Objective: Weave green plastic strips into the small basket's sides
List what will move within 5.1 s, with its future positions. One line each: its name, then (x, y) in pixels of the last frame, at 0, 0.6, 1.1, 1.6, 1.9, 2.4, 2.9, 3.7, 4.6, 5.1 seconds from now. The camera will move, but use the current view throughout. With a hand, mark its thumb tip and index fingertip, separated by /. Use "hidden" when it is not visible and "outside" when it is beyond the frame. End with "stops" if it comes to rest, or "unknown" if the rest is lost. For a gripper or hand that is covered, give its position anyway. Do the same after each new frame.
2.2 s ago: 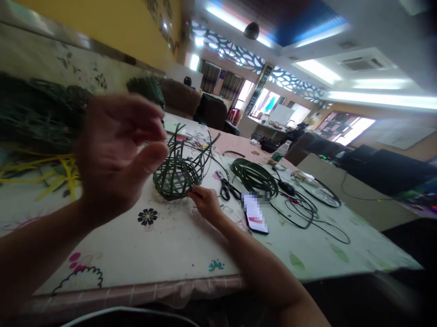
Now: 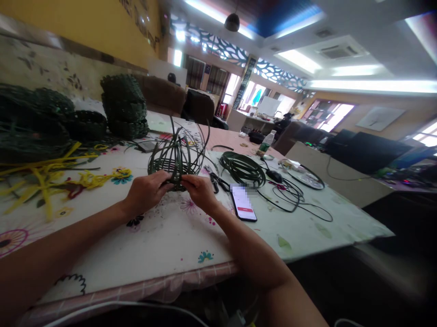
left hand: (171, 182)/(172, 180) (171, 184)/(169, 184) (170, 181)/(168, 183) (166, 181)/(166, 180) (171, 182)/(164, 183) (171, 180)/(163, 186) (166, 178)/(158, 183) (164, 174)/(156, 180) (162, 169)/(154, 175) (159, 169)/(159, 167)
right hand: (181, 182)/(176, 181) (180, 183)/(176, 185) (179, 182)/(176, 182) (179, 182)/(176, 181) (179, 183)/(175, 183) (179, 182)/(178, 178) (181, 179)/(182, 179) (180, 180)/(180, 170) (173, 188)/(176, 171) (178, 184)/(180, 170)

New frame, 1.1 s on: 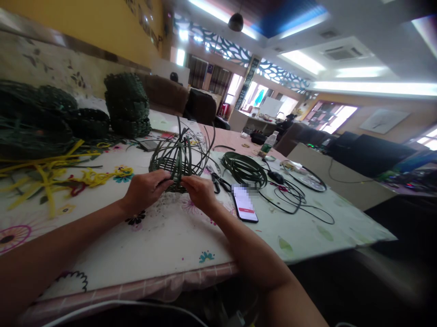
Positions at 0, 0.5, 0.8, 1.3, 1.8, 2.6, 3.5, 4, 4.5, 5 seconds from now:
left hand: (172, 180)/(170, 182) (168, 180)/(167, 179) (173, 181)/(165, 182) (173, 179)/(165, 185) (169, 177)/(160, 182) (166, 173)/(158, 179) (164, 168)/(156, 174) (161, 168)/(161, 166) (170, 178)/(167, 159) (170, 179)/(168, 163)
right hand: (180, 182)/(178, 182) (181, 181)/(178, 181) (180, 182)/(177, 182) (181, 181)/(180, 177) (183, 178)/(184, 179) (182, 179)/(182, 169) (175, 187)/(178, 170) (180, 184)/(182, 169) (185, 180)/(190, 165) (184, 181)/(189, 166)

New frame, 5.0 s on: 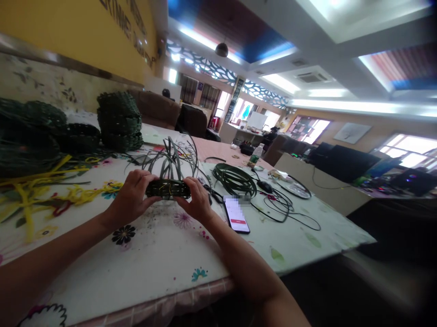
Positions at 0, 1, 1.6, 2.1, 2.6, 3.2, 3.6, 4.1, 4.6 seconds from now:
small unfinished green woven basket: (169, 183) (167, 184) (164, 186) (166, 188) (166, 190) (164, 190) (163, 189) (164, 191) (168, 195)
left hand: (162, 193)/(160, 177) (158, 191)/(165, 179) (166, 188)/(164, 188) (165, 189)/(162, 190) (166, 189)/(159, 194) (167, 192)/(160, 198) (162, 187)/(156, 192) (163, 188)/(158, 193) (168, 196)/(163, 202)
right hand: (176, 194)/(181, 180) (174, 195)/(173, 180) (167, 201)/(168, 190) (175, 192)/(174, 190) (177, 193)/(177, 187) (176, 191)/(175, 195) (179, 191)/(175, 193) (180, 188)/(184, 184) (178, 195)/(181, 169)

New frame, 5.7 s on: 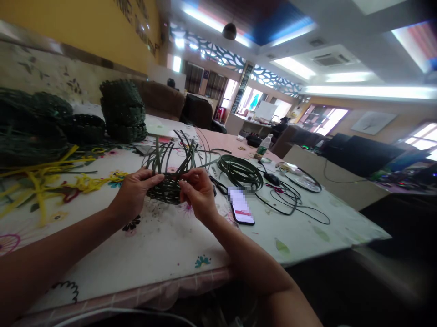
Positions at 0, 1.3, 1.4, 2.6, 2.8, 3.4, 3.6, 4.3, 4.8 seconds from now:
small unfinished green woven basket: (168, 183) (168, 186) (167, 185) (169, 175) (169, 175) (170, 175) (170, 175) (170, 173) (171, 169)
left hand: (169, 176)/(164, 179) (170, 177)/(165, 185) (168, 176)/(164, 184) (166, 193)/(163, 165) (167, 187)/(164, 166) (164, 185)/(166, 168) (164, 185)/(166, 169) (164, 185)/(164, 175) (163, 186)/(168, 176)
right hand: (179, 182)/(187, 178) (178, 185)/(169, 173) (177, 186)/(168, 175) (174, 188)/(179, 166) (174, 188)/(179, 166) (175, 187)/(177, 167) (175, 187)/(176, 168) (177, 185)/(174, 175) (177, 186)/(177, 180)

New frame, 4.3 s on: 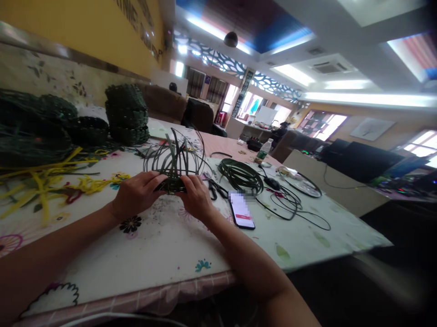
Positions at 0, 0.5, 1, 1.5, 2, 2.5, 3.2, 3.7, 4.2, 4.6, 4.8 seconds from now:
small unfinished green woven basket: (172, 176) (173, 172) (178, 167) (176, 172) (173, 164) (171, 166) (169, 169) (171, 169) (177, 169) (175, 176) (173, 180)
left hand: (166, 188)/(166, 178) (165, 188)/(170, 179) (163, 184)/(161, 163) (163, 184)/(161, 167) (142, 164)/(142, 149) (154, 171)/(144, 160) (160, 175)/(145, 164) (152, 169)/(144, 161) (152, 169)/(148, 162) (167, 186)/(166, 175) (174, 195)/(178, 188)
right hand: (178, 188)/(176, 178) (179, 189)/(179, 183) (187, 183)/(190, 178) (186, 185)/(189, 178) (187, 185)/(192, 179) (187, 186)/(189, 178) (187, 187)/(187, 178) (187, 185)/(190, 180) (184, 185)/(186, 179) (178, 189)/(178, 180) (171, 193)/(170, 182)

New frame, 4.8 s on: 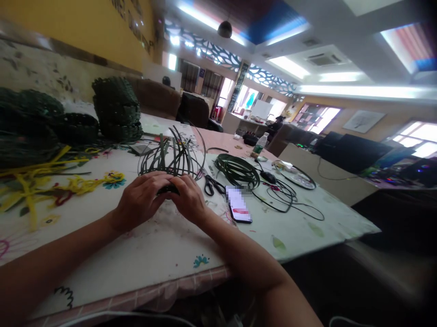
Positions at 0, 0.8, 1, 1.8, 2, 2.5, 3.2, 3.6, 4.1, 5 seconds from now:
small unfinished green woven basket: (167, 177) (165, 175) (163, 176) (163, 177) (161, 178) (163, 176) (157, 173) stops
left hand: (169, 192)/(173, 185) (154, 177)/(159, 162) (153, 176)/(157, 162) (159, 179)/(158, 182) (157, 177)/(158, 178) (159, 180)/(163, 176) (165, 184)/(159, 190) (161, 180)/(156, 186) (163, 182)/(158, 189) (165, 179)/(160, 185)
right hand: (167, 191)/(165, 179) (188, 176)/(185, 173) (182, 177)/(180, 171) (179, 179)/(178, 183) (178, 179)/(176, 181) (179, 180)/(175, 179) (168, 186)/(165, 185) (171, 188)/(166, 191) (170, 188)/(175, 185) (166, 189)/(168, 183)

